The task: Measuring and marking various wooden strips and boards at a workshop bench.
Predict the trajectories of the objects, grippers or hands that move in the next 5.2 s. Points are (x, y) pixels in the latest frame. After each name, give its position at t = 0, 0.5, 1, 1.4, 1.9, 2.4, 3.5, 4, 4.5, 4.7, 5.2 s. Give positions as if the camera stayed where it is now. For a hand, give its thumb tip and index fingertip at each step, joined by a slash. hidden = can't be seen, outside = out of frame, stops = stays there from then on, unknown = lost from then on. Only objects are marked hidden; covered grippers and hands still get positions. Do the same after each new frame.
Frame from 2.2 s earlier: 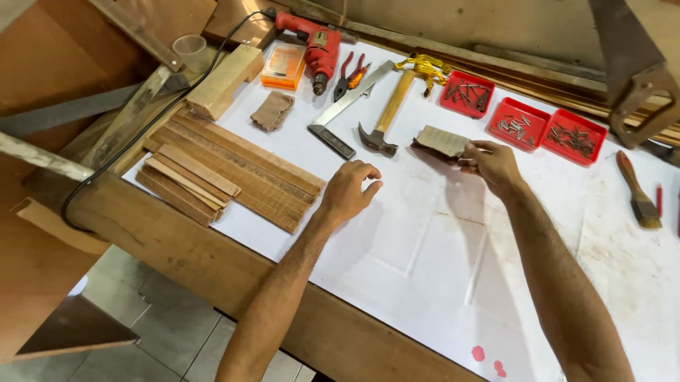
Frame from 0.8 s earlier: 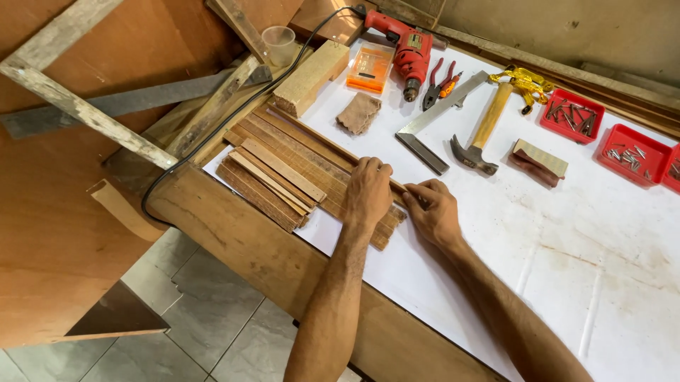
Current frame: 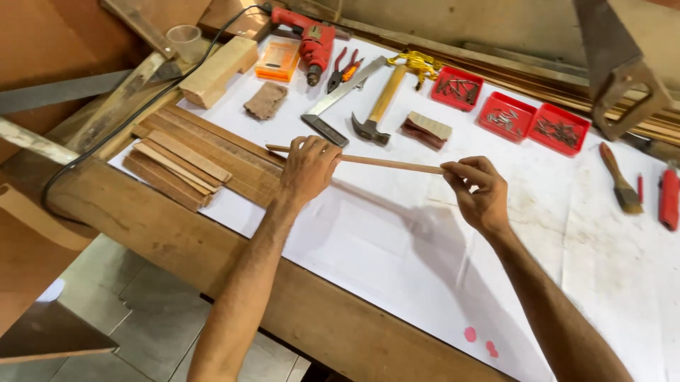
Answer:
long light wooden strip: (359, 160) (496, 201) (510, 207) (516, 211) (525, 218) (524, 226) (525, 234) (530, 239) stops
short pale wooden strip: (189, 155) (189, 155) (189, 155) (189, 155) (189, 155) (189, 155) (189, 155) (189, 155) (189, 155) (189, 155) (219, 168)
left hand: (339, 160)/(338, 153) (456, 200)/(452, 197) (475, 205)/(473, 200) (471, 206)/(469, 201) (480, 215)/(478, 210) (488, 223)/(491, 213) (493, 225)/(490, 218) (436, 203)/(436, 191) (282, 164)/(279, 159) (221, 161)/(218, 156) (236, 175)/(232, 172)
right hand: (446, 175)/(445, 165) (563, 216)/(567, 199) (550, 226)/(554, 213) (551, 229)/(554, 215) (561, 233)/(564, 220) (563, 238)/(564, 227) (537, 238)/(539, 231) (478, 221)/(479, 205) (329, 193)/(325, 184) (281, 183)/(278, 176) (252, 179)/(258, 178)

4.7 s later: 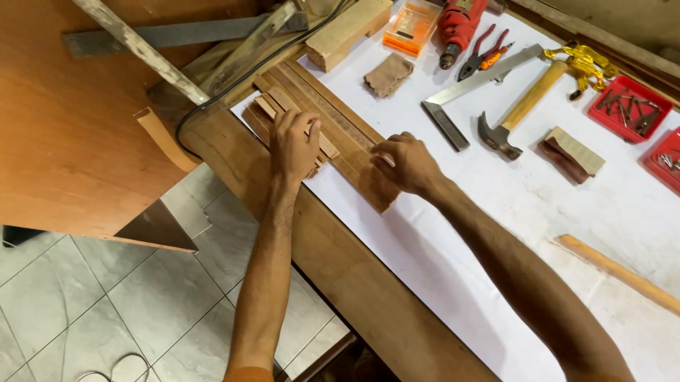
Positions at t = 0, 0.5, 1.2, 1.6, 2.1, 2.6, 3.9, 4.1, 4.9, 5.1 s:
long light wooden strip: (627, 277) (627, 277) (627, 277) (627, 277) (627, 277) (627, 277) (627, 277) (627, 277) (636, 304) (632, 299)
short pale wooden strip: (313, 129) (319, 133) (455, 152) (624, 219) (642, 241) (643, 246) (647, 274) (652, 273) outside outside
left hand: (321, 124)/(319, 118) (329, 141)/(326, 137) (404, 167)/(401, 150) (550, 228)/(546, 215) (557, 228)/(549, 227) (559, 235)/(553, 234) (560, 235)/(555, 237) (572, 234)/(564, 232) (640, 313)/(644, 293) (629, 302)/(640, 295)
right hand: (374, 162)/(372, 154) (343, 149)/(348, 149) (502, 138)/(494, 134) (611, 207)/(588, 215) (630, 229)/(610, 236) (629, 236)/(610, 241) (667, 297)/outside (673, 298)/outside (669, 325)/outside outside

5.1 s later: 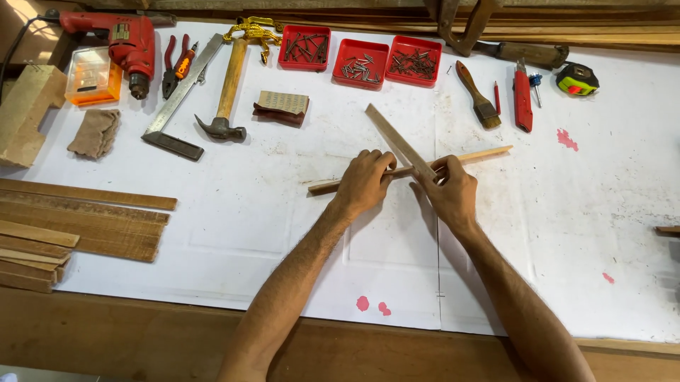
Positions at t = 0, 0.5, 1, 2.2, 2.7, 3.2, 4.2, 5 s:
long light wooden strip: (409, 171) (410, 169) (413, 174) (415, 171) (416, 172) (418, 172) (418, 173) (426, 162)
short pale wooden strip: (401, 143) (390, 138) (389, 135) (387, 128) (386, 128) (388, 129) (387, 128) (392, 131)
left hand: (390, 180)/(391, 169) (397, 177)/(394, 170) (405, 186)/(398, 171) (401, 180)/(399, 174) (397, 178)/(396, 172) (398, 178)/(396, 174) (397, 180)/(394, 173) (399, 140)/(397, 135)
right hand: (416, 172)/(433, 171) (413, 171)/(410, 177) (412, 177)/(408, 168) (409, 178)/(409, 168) (404, 181)/(406, 170) (406, 181)/(408, 170) (402, 182)/(404, 172) (423, 131)/(424, 126)

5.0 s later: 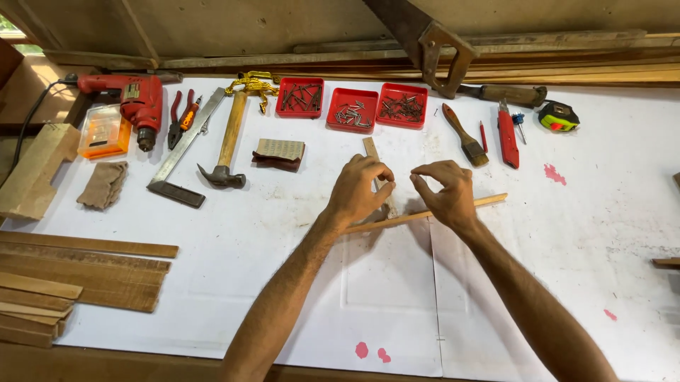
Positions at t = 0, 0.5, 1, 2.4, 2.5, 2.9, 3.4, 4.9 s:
red pencil: (482, 136) (482, 136) (490, 129) (576, 149) (585, 143) (593, 134) (606, 166) hidden
green and black tape measure: (558, 117) (558, 117) (558, 117) (558, 117) (558, 117) (570, 115) (567, 172) (366, 217)
left hand: (391, 186)/(389, 181) (403, 157)/(400, 153) (440, 161)/(437, 157) (528, 164)/(524, 161) (542, 161)/(539, 157) (559, 159)/(564, 143) (581, 188)/(577, 157) (350, 214)/(351, 203)
right hand: (413, 177)/(414, 172) (425, 143)/(424, 139) (490, 139)/(490, 133) (557, 153)/(568, 149) (565, 147)/(577, 140) (572, 136)/(578, 137) (577, 171)/(586, 176) (359, 229)/(367, 199)

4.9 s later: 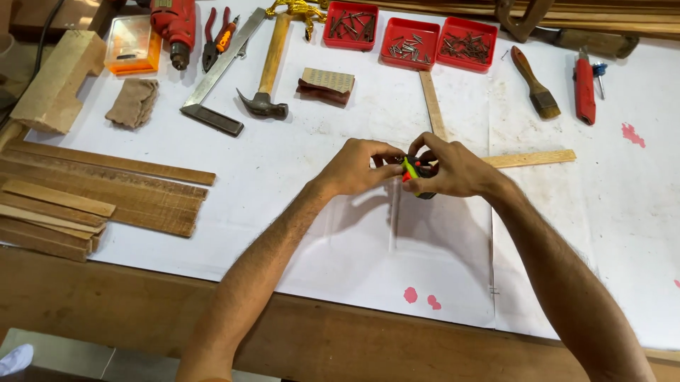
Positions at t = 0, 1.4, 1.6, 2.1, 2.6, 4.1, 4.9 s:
long light wooden strip: (491, 162) (419, 168) (413, 168) (352, 164) (221, 150) (158, 158) (158, 158)
long brown wooden strip: (112, 162) (112, 162) (112, 162) (112, 162) (112, 162) (217, 146) (455, 180)
green and black tape measure: (419, 175) (432, 176) (417, 153) (386, 152) (403, 141) stops
left hand: (398, 170)/(398, 158) (333, 165)/(332, 156) (329, 168)/(328, 158) (294, 152)/(297, 142) (146, 158)/(135, 133) (222, 156)/(221, 135) (451, 184)/(451, 160)
right hand: (407, 187)/(416, 156) (414, 173)/(415, 157) (399, 157)/(412, 139) (366, 173)/(369, 166) (233, 154)/(239, 149) (276, 141)/(283, 148) (499, 195)/(491, 182)

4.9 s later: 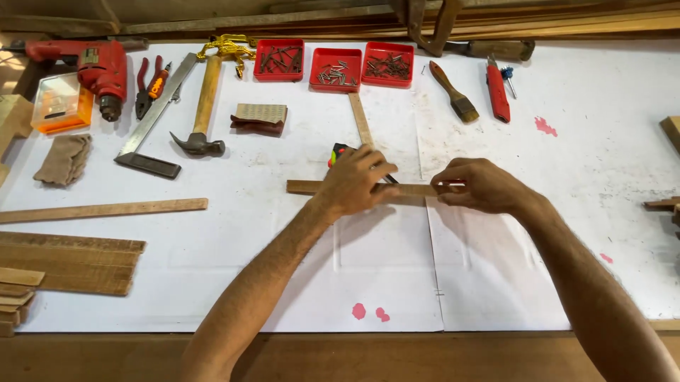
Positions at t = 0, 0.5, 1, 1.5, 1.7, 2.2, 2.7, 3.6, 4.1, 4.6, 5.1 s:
long brown wooden strip: (398, 190) (425, 180) (416, 182) stops
red pencil: (455, 184) (466, 167) hidden hidden hidden hidden hidden hidden hidden hidden hidden
green and black tape measure: (342, 157) (350, 140) (380, 166) (357, 170) (347, 172) (325, 184) (326, 187) (371, 168) (364, 174) (441, 170) (448, 180)
left hand: (395, 195)/(391, 172) (369, 153)/(344, 135) (390, 190)/(373, 146) (340, 165)/(343, 155) (326, 165)/(331, 159) (316, 157)/(316, 157) (321, 178)/(311, 173) (306, 177)/(300, 181) (339, 192)/(335, 177) (339, 191)/(335, 182) (340, 195)/(338, 185)
right hand: (441, 198)/(433, 187) (446, 182)/(444, 166) (370, 162)/(365, 153) (347, 202)/(350, 151) (345, 210)/(337, 155) (326, 196)/(334, 180) (315, 192)/(330, 177) (361, 182)/(368, 176) (356, 186)/(364, 178) (435, 181)/(436, 175) (431, 184)/(443, 182)

